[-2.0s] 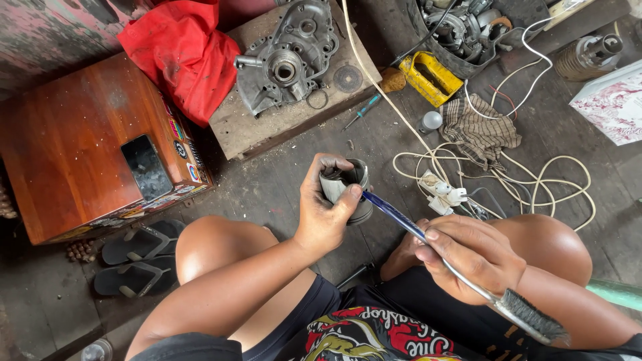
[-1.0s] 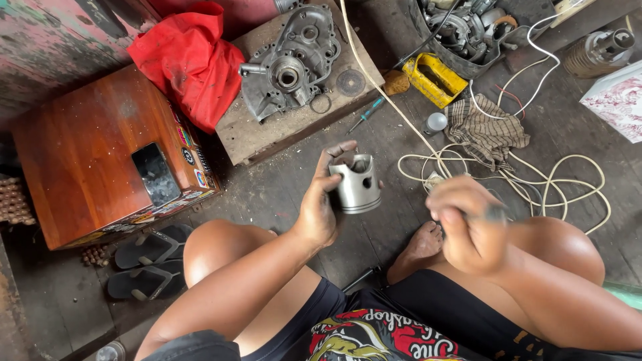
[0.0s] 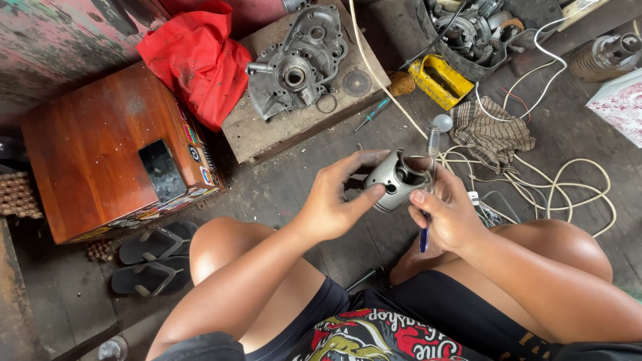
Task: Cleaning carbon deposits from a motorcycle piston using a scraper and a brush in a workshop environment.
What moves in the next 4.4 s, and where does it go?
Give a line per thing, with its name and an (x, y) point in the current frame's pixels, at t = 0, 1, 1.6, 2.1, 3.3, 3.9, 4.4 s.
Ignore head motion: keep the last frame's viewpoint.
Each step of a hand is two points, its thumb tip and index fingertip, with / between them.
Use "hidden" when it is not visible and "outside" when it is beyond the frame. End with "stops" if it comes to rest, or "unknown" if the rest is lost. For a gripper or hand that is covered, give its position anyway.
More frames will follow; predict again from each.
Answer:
silver metal piston: (395, 180) (390, 174) (385, 179) (386, 172) (376, 174) (367, 179) (392, 182)
toothbrush with blue and white handle: (429, 188) (427, 181) (419, 184) (435, 179) (438, 186) (435, 194) (474, 181)
left hand: (383, 185)/(385, 154) (399, 193)/(378, 153) (397, 196)/(370, 156) (387, 181)/(374, 152) (361, 167)/(379, 149) (355, 155)/(377, 155) (384, 165)/(391, 151)
right hand: (410, 191)/(408, 165) (406, 186)/(397, 153) (397, 187)/(390, 162) (402, 189)/(399, 144) (398, 200)/(410, 151) (410, 207)/(412, 191) (461, 181)/(444, 158)

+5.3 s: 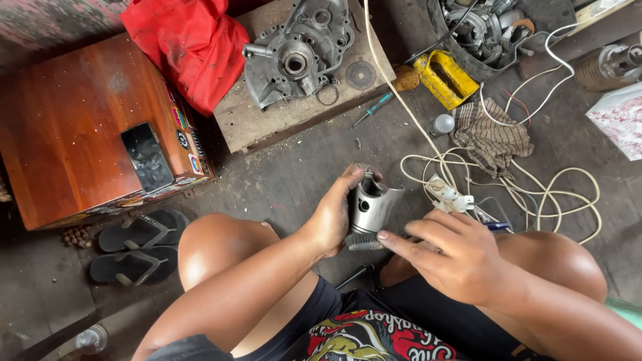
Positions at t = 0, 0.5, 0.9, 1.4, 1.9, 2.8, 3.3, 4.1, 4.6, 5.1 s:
toothbrush with blue and white handle: (427, 236) (454, 219) (457, 211) (439, 234) (434, 233) (458, 208) (459, 213) (461, 205) (455, 202) (437, 229)
left hand: (358, 170)/(377, 180) (363, 172)/(381, 181) (362, 171)/(379, 180) (360, 170)/(380, 179) (361, 167)/(382, 171) (362, 170)/(382, 168) (369, 178)/(385, 169) (376, 179)/(385, 177) (370, 179)/(380, 180) (360, 172)/(384, 176)
right hand: (395, 234)/(390, 223) (423, 218)/(413, 206) (423, 220)/(407, 206) (413, 227)/(398, 218) (412, 234)/(396, 217) (419, 223)/(401, 210) (417, 227)/(401, 214) (419, 224)/(412, 213) (416, 220)/(403, 207) (410, 233)/(394, 222)

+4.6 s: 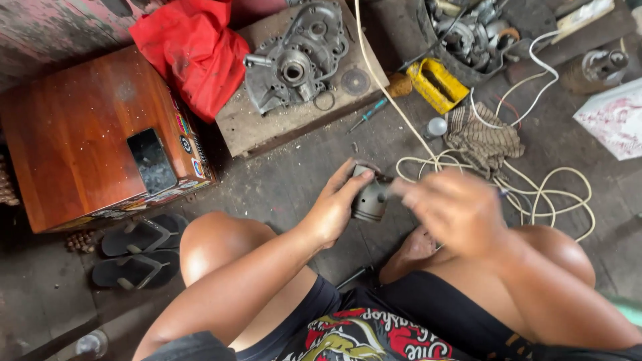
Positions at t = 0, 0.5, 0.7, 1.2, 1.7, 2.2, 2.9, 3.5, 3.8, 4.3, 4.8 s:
silver metal piston: (370, 197) (364, 194) (365, 193) (368, 205) (367, 207) (371, 207) (372, 207) (370, 205) (366, 218) stops
toothbrush with blue and white handle: (441, 191) (424, 215) (418, 222) (429, 213) (449, 203) (458, 197) (430, 224) (455, 189) (466, 196) (427, 217) (435, 213)
left hand: (362, 173)/(372, 175) (352, 164)/(375, 169) (352, 163)/(374, 168) (370, 177)/(373, 193) (367, 175)/(381, 182) (370, 186)/(383, 165) (378, 188)/(390, 164) (368, 177)/(389, 180) (366, 178)/(385, 178) (371, 182)/(382, 168) (367, 179)/(387, 181)
right hand: (406, 209)/(393, 197) (400, 219)/(385, 210) (401, 222)/(384, 210) (409, 221)/(391, 209) (417, 209)/(406, 196) (419, 212)/(405, 197) (399, 227)/(389, 219) (414, 209)/(404, 199) (437, 203)/(422, 188) (401, 220)/(403, 216) (402, 216)/(407, 216)

